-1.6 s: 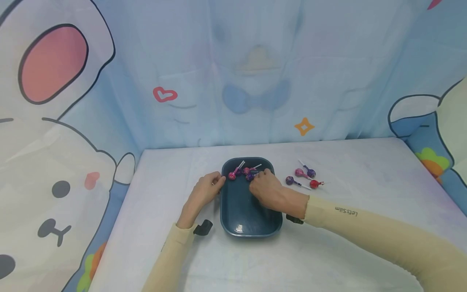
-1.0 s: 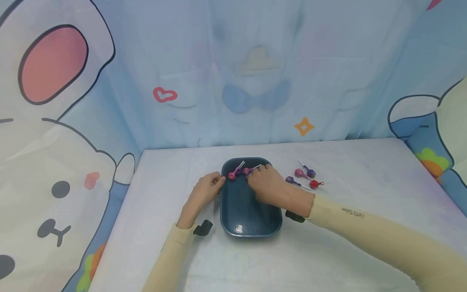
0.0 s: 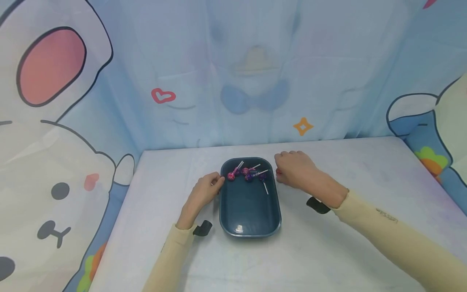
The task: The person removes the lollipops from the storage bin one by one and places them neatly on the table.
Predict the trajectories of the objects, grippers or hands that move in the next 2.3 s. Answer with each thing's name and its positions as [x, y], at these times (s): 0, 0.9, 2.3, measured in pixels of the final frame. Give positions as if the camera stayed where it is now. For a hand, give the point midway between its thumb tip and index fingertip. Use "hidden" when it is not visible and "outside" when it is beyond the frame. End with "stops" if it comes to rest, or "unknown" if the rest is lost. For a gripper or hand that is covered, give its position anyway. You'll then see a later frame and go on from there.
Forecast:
pink lollipop: hidden [322, 164] [323, 176]
right hand: [291, 170] [332, 168] [324, 164]

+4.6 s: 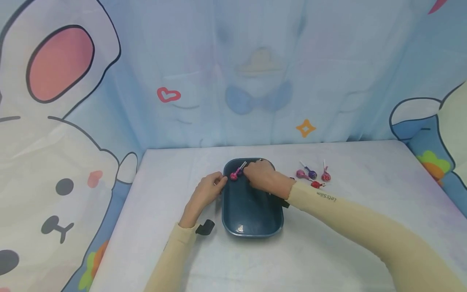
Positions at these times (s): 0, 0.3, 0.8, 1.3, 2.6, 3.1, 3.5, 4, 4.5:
purple lollipop: hidden hidden hidden [249, 174] [278, 166] [291, 169] [301, 170] [313, 169] [327, 169]
right hand: [263, 176] [262, 176] [261, 176] [265, 174] [291, 170] [302, 172] [312, 174] [325, 172] [336, 172]

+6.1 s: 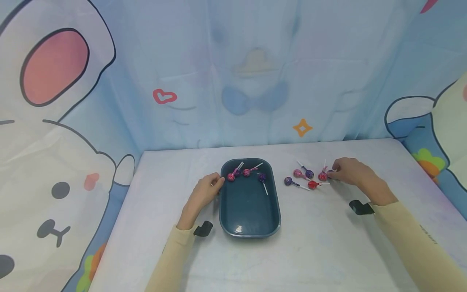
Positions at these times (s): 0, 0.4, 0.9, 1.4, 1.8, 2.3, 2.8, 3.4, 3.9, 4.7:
right hand: [340, 173] [337, 169] [319, 167] [306, 165] [296, 165] [279, 166] [267, 170] [261, 172] stops

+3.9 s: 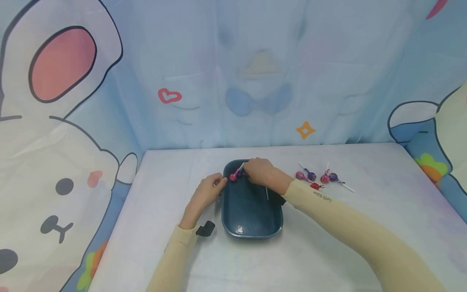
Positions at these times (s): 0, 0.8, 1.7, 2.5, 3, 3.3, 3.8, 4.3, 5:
pink lollipop: hidden hidden [251, 180] [261, 170] [278, 164] [286, 167] [291, 180] [288, 192] [288, 192]
right hand: [262, 174] [262, 175] [265, 180] [274, 172] [289, 167] [298, 170] [303, 182] [299, 192] [299, 190]

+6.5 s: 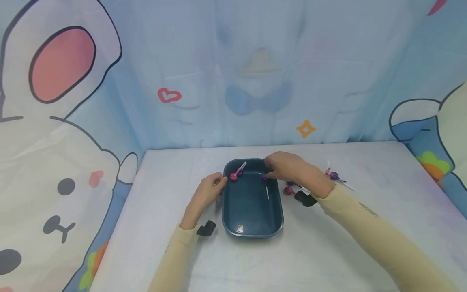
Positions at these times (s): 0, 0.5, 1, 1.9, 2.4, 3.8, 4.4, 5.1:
dark purple lollipop: [266, 182] [266, 182] [265, 190] [254, 186] [252, 182] [272, 171] [301, 180] [319, 193]
right hand: [279, 173] [274, 177] [271, 178] [271, 178] [270, 175] [287, 175] [311, 184] [327, 195]

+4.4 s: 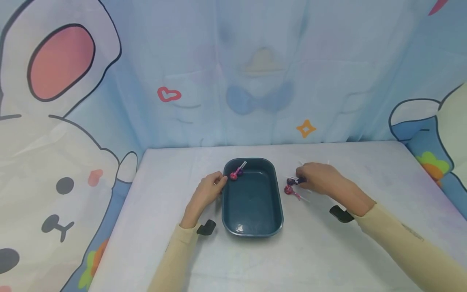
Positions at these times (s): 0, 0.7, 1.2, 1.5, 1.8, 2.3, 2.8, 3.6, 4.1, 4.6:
dark purple lollipop: [301, 179] [319, 193] [321, 197] [321, 197] [320, 197] [322, 197] [322, 197] [322, 197] hidden hidden
right hand: [311, 183] [327, 195] [328, 198] [328, 198] [328, 198] [328, 185] [322, 180] [295, 175] [277, 173] [261, 173]

